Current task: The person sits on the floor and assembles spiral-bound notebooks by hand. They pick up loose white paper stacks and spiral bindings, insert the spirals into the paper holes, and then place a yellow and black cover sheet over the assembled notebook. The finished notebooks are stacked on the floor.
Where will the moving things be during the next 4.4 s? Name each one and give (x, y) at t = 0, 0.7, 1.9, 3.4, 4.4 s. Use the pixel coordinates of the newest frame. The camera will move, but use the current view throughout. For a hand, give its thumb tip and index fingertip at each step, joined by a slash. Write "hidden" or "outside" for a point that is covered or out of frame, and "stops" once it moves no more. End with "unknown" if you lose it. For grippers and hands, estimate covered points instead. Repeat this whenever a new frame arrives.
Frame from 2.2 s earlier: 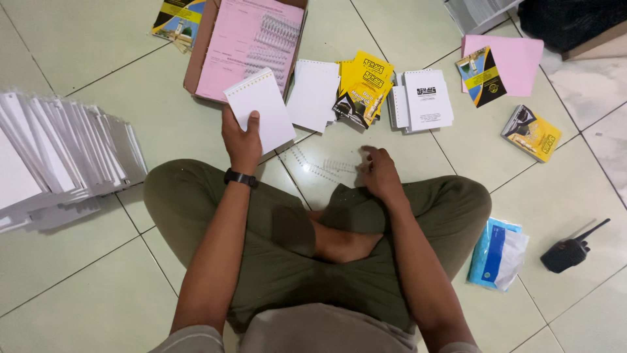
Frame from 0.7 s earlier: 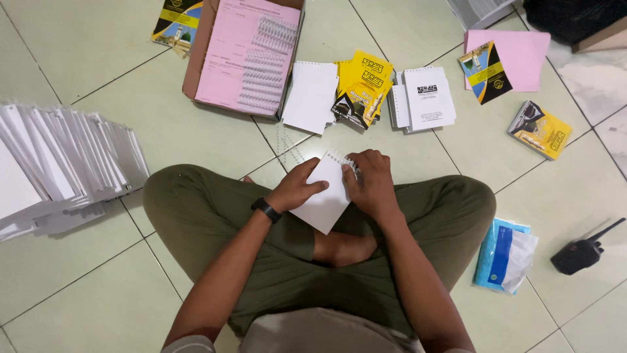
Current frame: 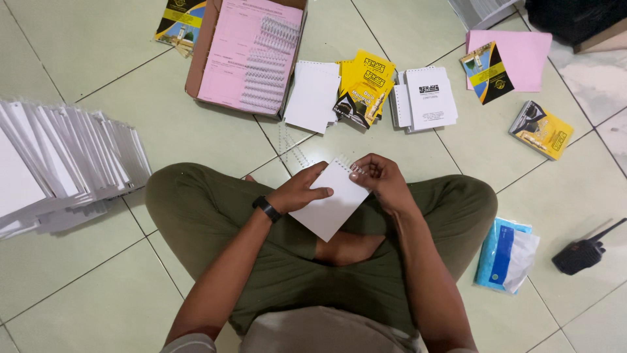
wire spiral binding: (353, 170) (358, 184) (354, 179) (352, 175) (351, 172)
left hand: (325, 192)/(328, 174) (335, 200)/(335, 174) (337, 197)/(342, 186) (337, 198)/(338, 173) (334, 195)/(337, 176)

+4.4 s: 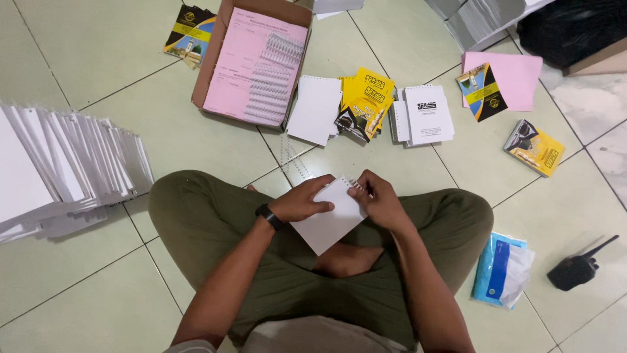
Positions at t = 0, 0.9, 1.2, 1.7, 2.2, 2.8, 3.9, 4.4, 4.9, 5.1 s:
white punched paper stack with blank cover: (329, 216) (326, 210) (323, 207) (321, 205) (322, 206) (323, 207) (328, 214) stops
left hand: (336, 207)/(339, 188) (329, 200)/(333, 183) (325, 195)/(329, 179) (322, 194)/(325, 178) (324, 193)/(329, 178) (328, 198)/(333, 181) (334, 204)/(339, 189) stops
right hand: (351, 191)/(355, 192) (354, 185)/(358, 193) (352, 187)/(358, 191) (352, 189)/(357, 189) (353, 191)/(360, 189) (350, 189)/(358, 189) (345, 188)/(352, 186) (348, 181)/(351, 183) (346, 186)/(353, 184) (346, 184)/(350, 175)

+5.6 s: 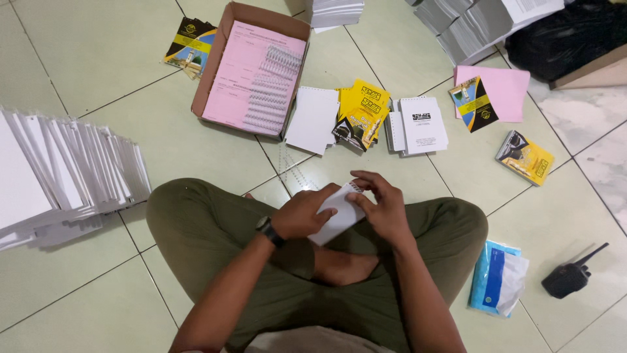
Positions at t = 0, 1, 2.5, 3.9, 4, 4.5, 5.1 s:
white punched paper stack with blank cover: (335, 214) (361, 249) (363, 260) (333, 251) (335, 249) (330, 254) (316, 250)
wire spiral binding: (358, 187) (376, 243) (385, 255) (356, 230) (360, 232) (352, 232) (339, 222)
left hand: (332, 210)/(340, 192) (338, 236)/(369, 234) (370, 270)/(363, 266) (313, 249)/(326, 226) (312, 246)/(324, 223) (317, 247)/(329, 230) (306, 241)/(313, 221)
right hand: (349, 197)/(353, 174) (380, 261)/(380, 242) (389, 280)/(400, 248) (358, 253)/(362, 241) (357, 249)/(370, 243) (340, 241)/(347, 231) (336, 237)/(341, 228)

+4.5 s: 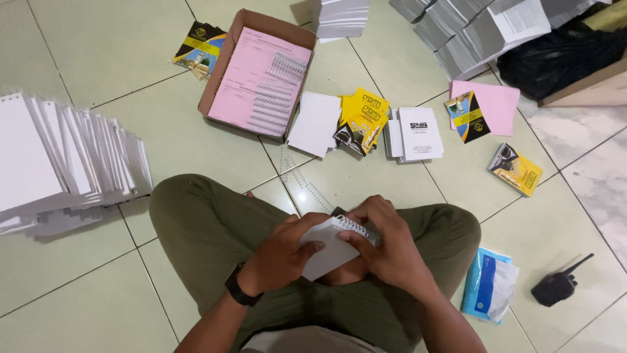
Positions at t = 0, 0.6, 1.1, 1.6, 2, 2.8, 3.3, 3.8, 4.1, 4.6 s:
white punched paper stack with blank cover: (331, 246) (317, 242) (289, 238) (153, 211) outside hidden hidden hidden hidden hidden
wire spiral binding: (353, 226) (340, 216) (306, 206) (138, 167) outside hidden hidden hidden hidden hidden
white punched paper stack with black logo: (420, 132) (420, 132) (420, 132) (420, 132) (420, 132) (420, 132) (421, 127) (401, 147) (368, 161) (357, 163)
left hand: (318, 240)/(330, 224) (308, 234)/(315, 215) (278, 230)/(279, 207) (131, 240)/(102, 210) outside (201, 133)/(209, 124) (294, 162)/(296, 148) (361, 167)/(350, 136) (351, 163)/(351, 151) (346, 167)/(341, 153)
right hand: (341, 234)/(348, 223) (337, 229)/(342, 222) (318, 220)/(319, 207) (164, 233)/(181, 185) (101, 187)/(104, 153) (427, 152)/(437, 145) (420, 140)/(440, 133) (388, 157)/(404, 152) (368, 173)/(373, 165) (367, 175)/(368, 171)

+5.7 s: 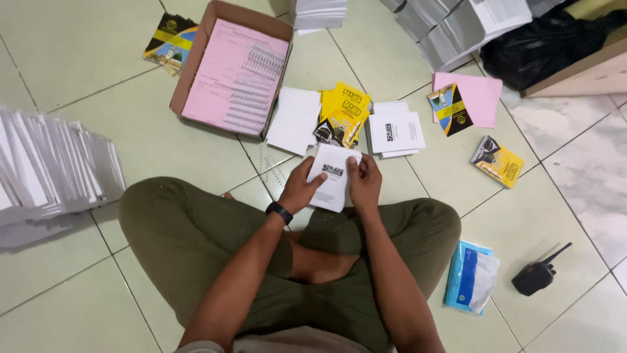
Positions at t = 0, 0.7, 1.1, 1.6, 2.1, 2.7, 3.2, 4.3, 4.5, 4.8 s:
white punched paper stack with black logo: (332, 177) (338, 165) (337, 165) (337, 171) (337, 170) (335, 173) (335, 171) (339, 178) stops
right hand: (353, 158)/(352, 156) (349, 171)/(345, 153) (342, 177)/(338, 157) (351, 172)/(359, 158) (346, 173)/(366, 153) (344, 173)/(361, 151) (345, 172)/(361, 147) (360, 161)/(367, 164) (361, 162)/(370, 153) (361, 161)/(366, 156)

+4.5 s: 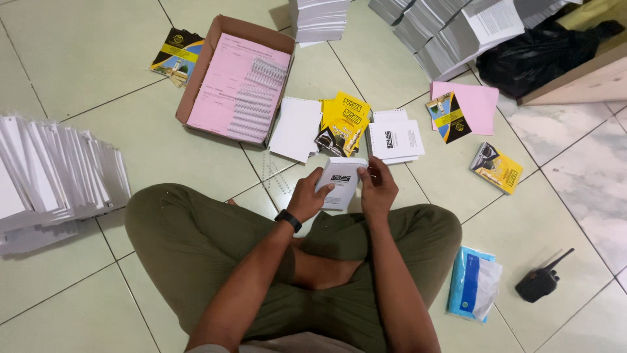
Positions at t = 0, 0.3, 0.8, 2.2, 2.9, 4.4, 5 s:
white punched paper stack with black logo: (340, 183) (339, 183) (340, 183) (342, 189) (273, 126) (240, 115) (272, 134)
yellow and black cover sheet: (343, 126) (343, 126) (343, 126) (343, 126) (343, 126) (249, 120) (283, 137)
blank white punched cover sheet: (295, 129) (295, 129) (295, 129) (295, 129) (295, 129) (287, 115) (256, 128)
left hand: (333, 185)/(329, 180) (333, 184)/(330, 179) (334, 184)/(330, 179) (336, 186)/(334, 181) (270, 128)/(262, 113) (236, 110)/(220, 103) (257, 113)/(259, 111)
right hand: (361, 168)/(370, 159) (361, 167)/(366, 161) (363, 167)/(371, 160) (361, 168)/(376, 161) (335, 160)/(338, 134) (298, 141)/(298, 136) (282, 158)/(271, 148)

